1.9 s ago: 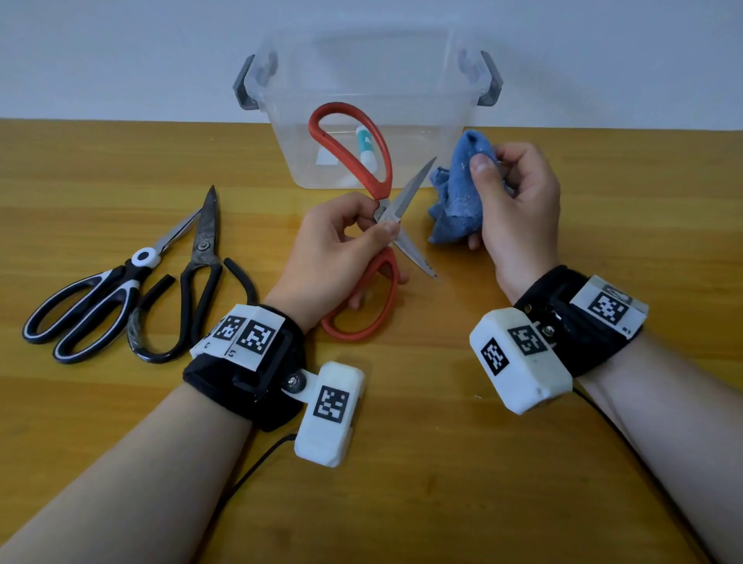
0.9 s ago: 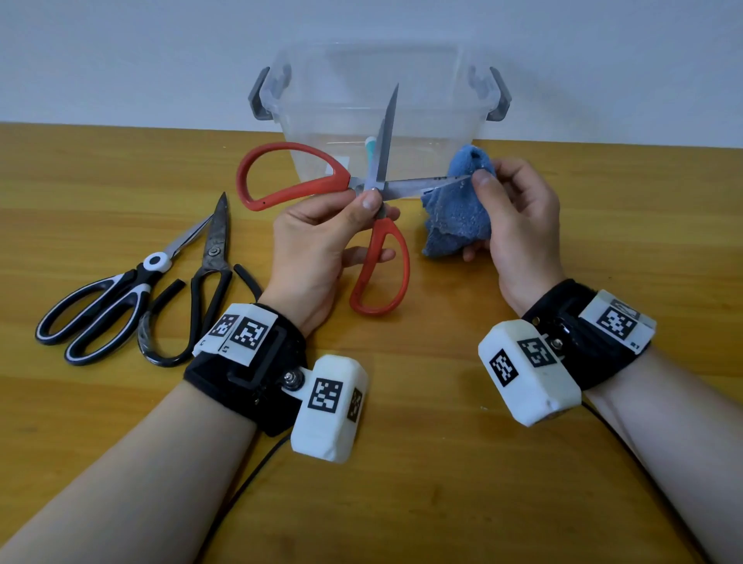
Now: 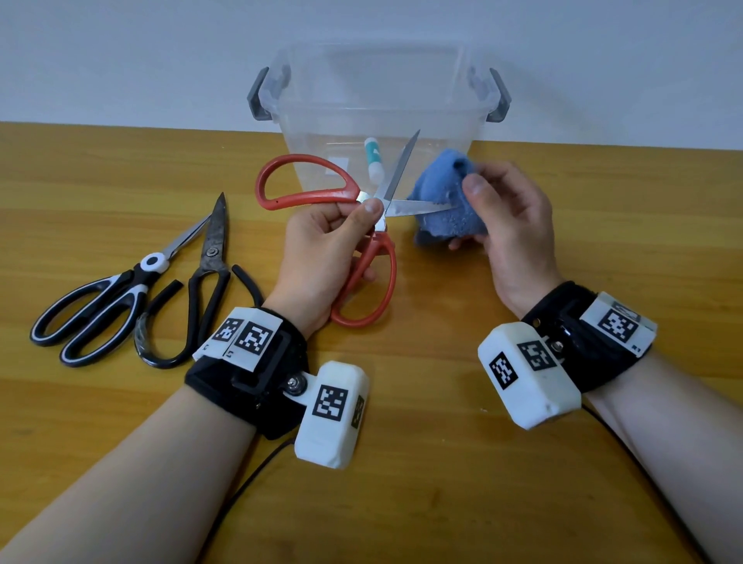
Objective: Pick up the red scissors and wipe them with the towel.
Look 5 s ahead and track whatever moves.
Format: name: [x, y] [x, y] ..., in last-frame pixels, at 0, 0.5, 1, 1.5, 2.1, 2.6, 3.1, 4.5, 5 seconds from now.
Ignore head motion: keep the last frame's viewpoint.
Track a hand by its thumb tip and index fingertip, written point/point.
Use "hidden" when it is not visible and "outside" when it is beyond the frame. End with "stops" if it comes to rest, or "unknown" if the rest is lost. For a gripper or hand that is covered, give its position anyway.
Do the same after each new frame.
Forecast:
red-handled scissors: [375, 207] [380, 215] [391, 224] [401, 238] [405, 240] [391, 226] [400, 234] stops
blue towel: [447, 201] [428, 238] [454, 188] [436, 219] [441, 224] [467, 195] [473, 203] [451, 223] [478, 202]
left hand: [371, 200]/[379, 224] [382, 211]/[380, 222] [396, 225]/[392, 228] [408, 248]/[403, 248] [412, 249]/[403, 251] [397, 230]/[384, 239] [405, 243]/[396, 248] [403, 245]/[395, 246] [405, 238]/[395, 244]
right hand: [472, 172]/[466, 173] [437, 211]/[437, 232] [462, 180]/[469, 163] [418, 224]/[445, 224] [422, 223]/[457, 226] [472, 177]/[490, 173] [478, 175]/[486, 174] [442, 201]/[444, 187] [487, 175]/[494, 170]

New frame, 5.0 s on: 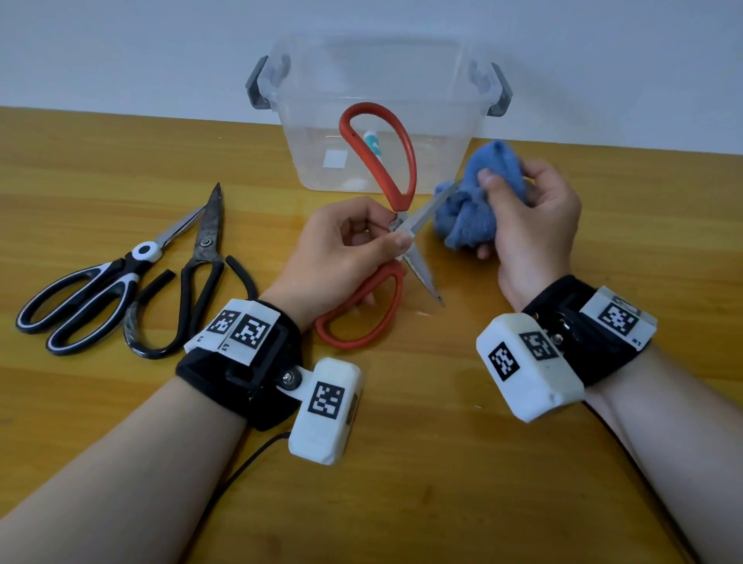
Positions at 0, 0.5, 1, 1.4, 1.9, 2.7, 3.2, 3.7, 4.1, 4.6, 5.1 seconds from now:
red-handled scissors: [402, 229] [360, 184] [379, 198] [416, 155] [403, 189] [389, 187] [380, 189] [360, 190] [383, 214] [387, 216] [392, 223]
blue towel: [477, 198] [462, 191] [432, 222] [459, 188] [466, 176] [452, 196] [447, 201] [488, 186] [437, 197] [446, 209] [448, 208]
left hand: [402, 232]/[392, 238] [372, 194]/[368, 191] [386, 204]/[377, 215] [332, 180]/[350, 175] [369, 208]/[365, 203] [358, 185]/[385, 198] [377, 198]/[381, 195] [357, 182]/[371, 195] [385, 207]/[381, 221] [389, 210]/[383, 231] [392, 217]/[389, 238]
right hand: [487, 171]/[494, 166] [482, 166]/[488, 165] [397, 252]/[413, 212] [453, 188]/[459, 176] [455, 183]/[478, 168] [433, 200]/[452, 180] [429, 208]/[447, 190] [525, 148]/[516, 181] [452, 188]/[452, 182] [422, 211]/[424, 199] [406, 239]/[427, 243]

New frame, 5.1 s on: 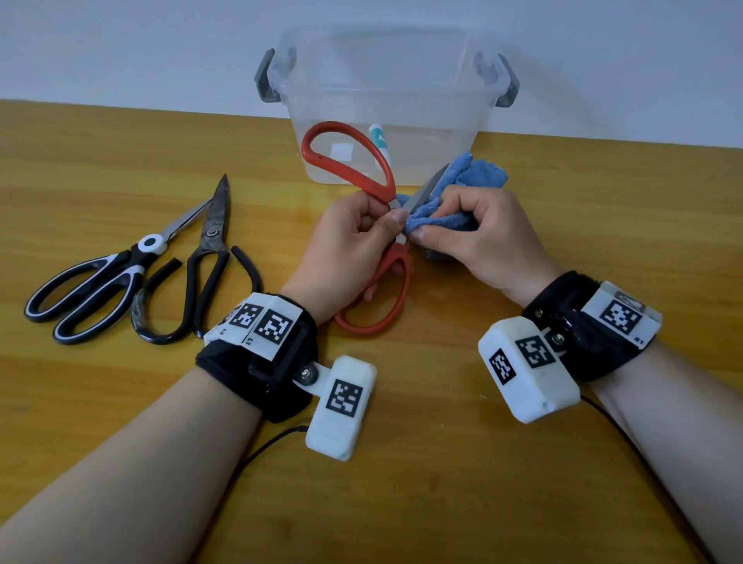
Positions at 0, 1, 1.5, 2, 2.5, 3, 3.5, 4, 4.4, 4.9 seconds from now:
red-handled scissors: [397, 215] [395, 217] [399, 216] [399, 214] [394, 211] [395, 213] [393, 211] [386, 203] [395, 213] [394, 213]
left hand: [398, 209]/[394, 230] [395, 208]/[387, 228] [400, 210]/[393, 229] [401, 211]/[392, 228] [396, 204]/[386, 223] [393, 206]/[386, 224] [395, 207]/[387, 223] [386, 197]/[377, 214] [397, 205]/[388, 226] [395, 206]/[387, 228]
right hand: [411, 231]/[431, 235] [407, 230]/[417, 232] [411, 225]/[420, 225] [413, 216]/[417, 217] [444, 191]/[448, 205] [413, 223]/[422, 225] [408, 215]/[409, 210] [432, 214]/[448, 226] [416, 217]/[424, 231] [408, 224]/[410, 225]

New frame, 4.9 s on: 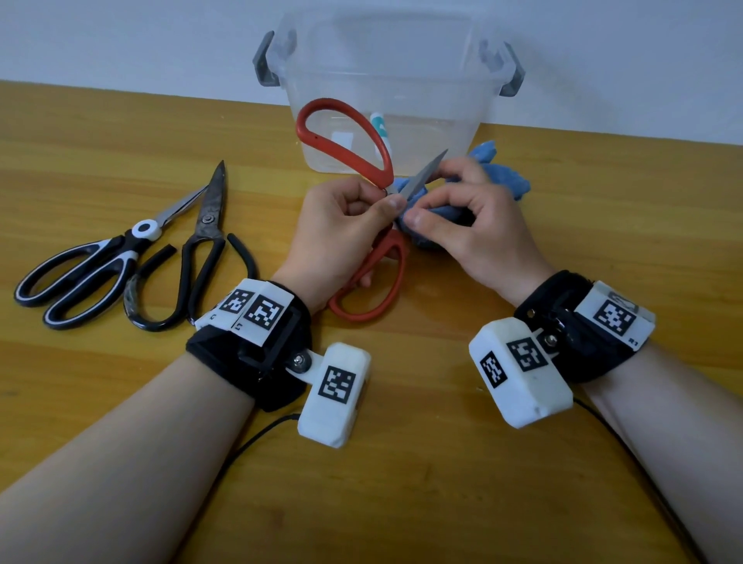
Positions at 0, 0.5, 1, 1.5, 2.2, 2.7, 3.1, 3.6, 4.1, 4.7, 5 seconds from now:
red-handled scissors: [394, 202] [380, 186] [401, 202] [397, 202] [384, 190] [382, 193] [389, 200] [395, 205] [396, 209] [389, 205] [390, 205]
blue towel: [456, 197] [454, 199] [451, 219] [446, 212] [455, 203] [455, 187] [451, 198] [438, 213] [453, 228] [444, 227] [486, 243]
left hand: [394, 196]/[387, 219] [384, 178]/[377, 201] [405, 194]/[392, 219] [395, 195]/[389, 220] [386, 184]/[385, 207] [387, 191]/[382, 210] [392, 192]/[385, 216] [394, 194]/[387, 219] stops
right hand: [407, 214]/[410, 215] [459, 190]/[473, 211] [417, 201]/[423, 196] [409, 208]/[437, 208] [485, 143]/[482, 175] [480, 155]/[493, 158] [442, 172]/[459, 169] [406, 207]/[431, 219] [425, 228]/[454, 231] [401, 212]/[426, 222] [441, 248]/[475, 245]

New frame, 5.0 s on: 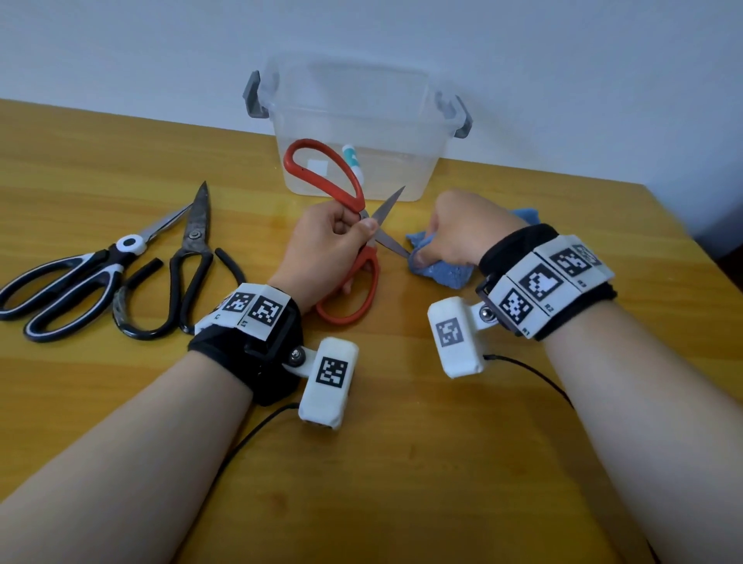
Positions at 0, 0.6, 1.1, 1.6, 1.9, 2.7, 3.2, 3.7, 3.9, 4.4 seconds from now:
red-handled scissors: [368, 223] [367, 226] [364, 226] [365, 222] [364, 225] [361, 223] [362, 225] [362, 226] [364, 227] [343, 199]
blue towel: [449, 256] [444, 254] [419, 249] [414, 238] [411, 242] [400, 235] [399, 245] [399, 245] [408, 251] [457, 225]
left hand: [369, 218]/[363, 238] [368, 220]/[363, 241] [366, 219]/[362, 242] [367, 218]/[361, 240] [366, 217]/[359, 241] [364, 220]/[359, 241] [366, 219]/[359, 246] [364, 221]/[363, 253] [366, 219]/[364, 250] [342, 194]/[345, 218]
right hand: [412, 261]/[441, 258] [409, 252]/[442, 241] [383, 235]/[416, 241] [388, 219]/[400, 225] [382, 225]/[394, 222] [391, 215]/[380, 227] [374, 227]/[400, 212] [382, 205]/[397, 203] [391, 226]/[393, 216] [452, 190]/[451, 201]

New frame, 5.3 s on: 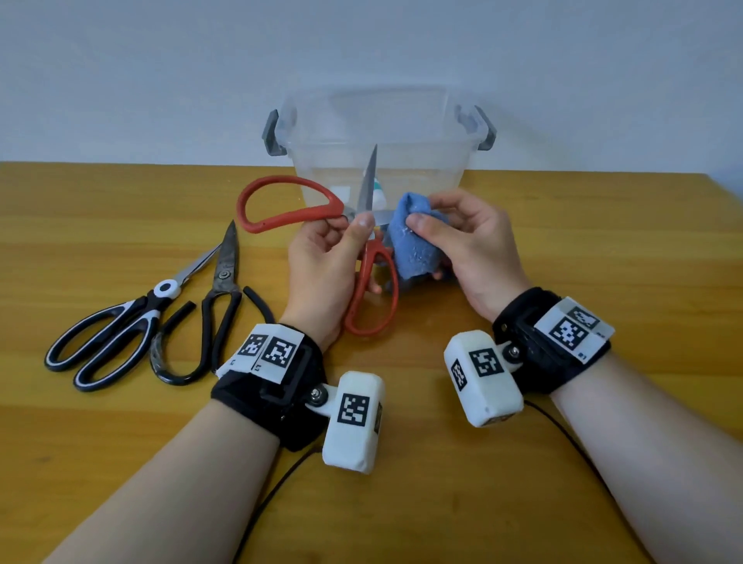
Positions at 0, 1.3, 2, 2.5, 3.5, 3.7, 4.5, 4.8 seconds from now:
red-handled scissors: [361, 220] [370, 235] [360, 229] [358, 226] [353, 223] [341, 209] [403, 216] [423, 199]
blue towel: [416, 237] [432, 264] [449, 244] [456, 258] [456, 252] [456, 231] [438, 277] [436, 256]
left hand: [364, 217]/[361, 233] [367, 225]/[367, 250] [360, 221]/[362, 247] [357, 219]/[358, 242] [348, 215]/[348, 232] [341, 204]/[336, 218] [391, 231]/[397, 210] [351, 209]/[332, 184]
right hand: [409, 219]/[420, 210] [409, 222]/[419, 207] [430, 202]/[438, 191] [430, 216]/[442, 210] [421, 223]/[419, 227] [453, 183]/[453, 182] [385, 198]/[393, 240] [418, 182]/[412, 213]

